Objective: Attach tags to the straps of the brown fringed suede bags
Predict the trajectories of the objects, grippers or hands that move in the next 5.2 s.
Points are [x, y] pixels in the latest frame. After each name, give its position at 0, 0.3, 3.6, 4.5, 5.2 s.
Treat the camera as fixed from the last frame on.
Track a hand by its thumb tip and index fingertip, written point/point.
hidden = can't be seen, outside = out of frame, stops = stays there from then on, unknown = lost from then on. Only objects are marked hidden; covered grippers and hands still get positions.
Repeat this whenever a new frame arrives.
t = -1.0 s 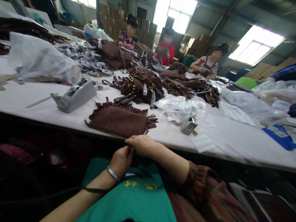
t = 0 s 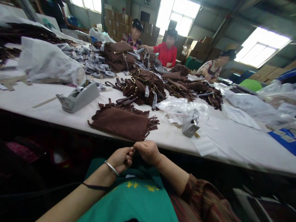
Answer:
brown fringed suede bag: hidden hidden [150, 92] [146, 106] [144, 85]
left hand: [133, 149]/[133, 150] [132, 147]/[132, 148] [145, 111]/[145, 113] [136, 112]/[134, 114] [135, 86]/[134, 86]
right hand: [137, 149]/[133, 147] [141, 158]/[135, 153] [155, 121]/[158, 116] [153, 109]/[152, 108] [156, 85]/[155, 84]

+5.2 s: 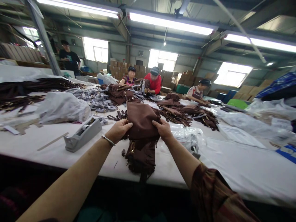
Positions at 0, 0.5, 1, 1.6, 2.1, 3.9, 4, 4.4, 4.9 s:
brown fringed suede bag: [142, 121] [137, 133] [132, 129] [131, 138] stops
left hand: [135, 125]/[135, 124] [134, 122]/[134, 122] [134, 128]/[133, 125] [143, 161]/[143, 161] [146, 158]/[145, 161] unknown
right hand: [153, 121]/[152, 119] [139, 150]/[140, 143] [142, 135]/[145, 139] [147, 163]/[149, 165] [148, 165]/[146, 165] [175, 148]/[176, 148] [176, 148]/[176, 149] [177, 145]/[175, 145] [174, 147]/[174, 147]

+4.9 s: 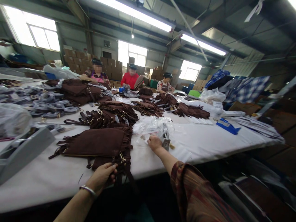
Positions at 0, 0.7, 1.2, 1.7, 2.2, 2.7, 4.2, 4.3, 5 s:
small translucent tag sleeve: [148, 139] [144, 139] [119, 162] [120, 162] [120, 161] [121, 161] [123, 184] [123, 185] [125, 188]
left hand: [120, 164]/[116, 168] [119, 164]/[114, 168] [118, 164]/[115, 167] [116, 161]/[116, 166] [123, 165]/[118, 169] [123, 165]/[118, 168] [114, 167]/[119, 168] stops
right hand: [148, 140]/[149, 140] [142, 141]/[143, 144] [119, 161]/[121, 165] unknown

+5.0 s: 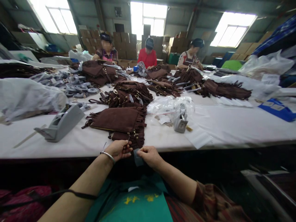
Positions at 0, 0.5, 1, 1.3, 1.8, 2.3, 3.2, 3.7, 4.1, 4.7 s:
small translucent tag sleeve: [138, 157] [138, 157] [134, 154] [132, 155] [130, 155] [130, 156] [132, 154] stops
left hand: [128, 141]/[131, 142] [133, 143]/[131, 144] [134, 139]/[129, 143] [132, 141]/[129, 143] [132, 140]/[128, 142] stops
right hand: [137, 152]/[138, 157] [137, 152]/[138, 156] [134, 150]/[134, 153] [131, 151]/[131, 154] [129, 150]/[131, 154] [129, 151]/[130, 154] [130, 151]/[132, 153] stops

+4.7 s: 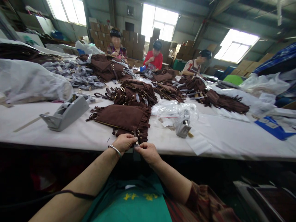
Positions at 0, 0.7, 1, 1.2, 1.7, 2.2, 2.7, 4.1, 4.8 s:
small translucent tag sleeve: [136, 152] [136, 153] [135, 151] [135, 148] [134, 142] [134, 143] [133, 142] [130, 136] hidden
left hand: [140, 137]/[134, 140] [140, 139]/[133, 141] [140, 138]/[134, 140] [138, 136]/[134, 142] [137, 140]/[134, 147] [135, 143]/[136, 147] [131, 139]/[132, 140] [131, 135]/[131, 139] [126, 139]/[126, 142]
right hand: [135, 148]/[137, 150] [136, 146]/[138, 150] [135, 141]/[139, 147] [135, 139]/[139, 146] [134, 133]/[136, 142] [135, 139]/[136, 144] [136, 139]/[135, 143] [136, 136]/[131, 133] [128, 137]/[124, 137]

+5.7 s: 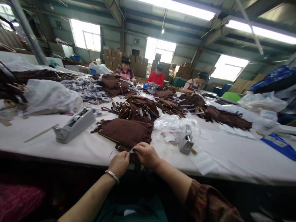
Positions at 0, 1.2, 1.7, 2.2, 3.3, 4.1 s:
left hand: [128, 153]/[129, 160] [131, 159]/[131, 161] unknown

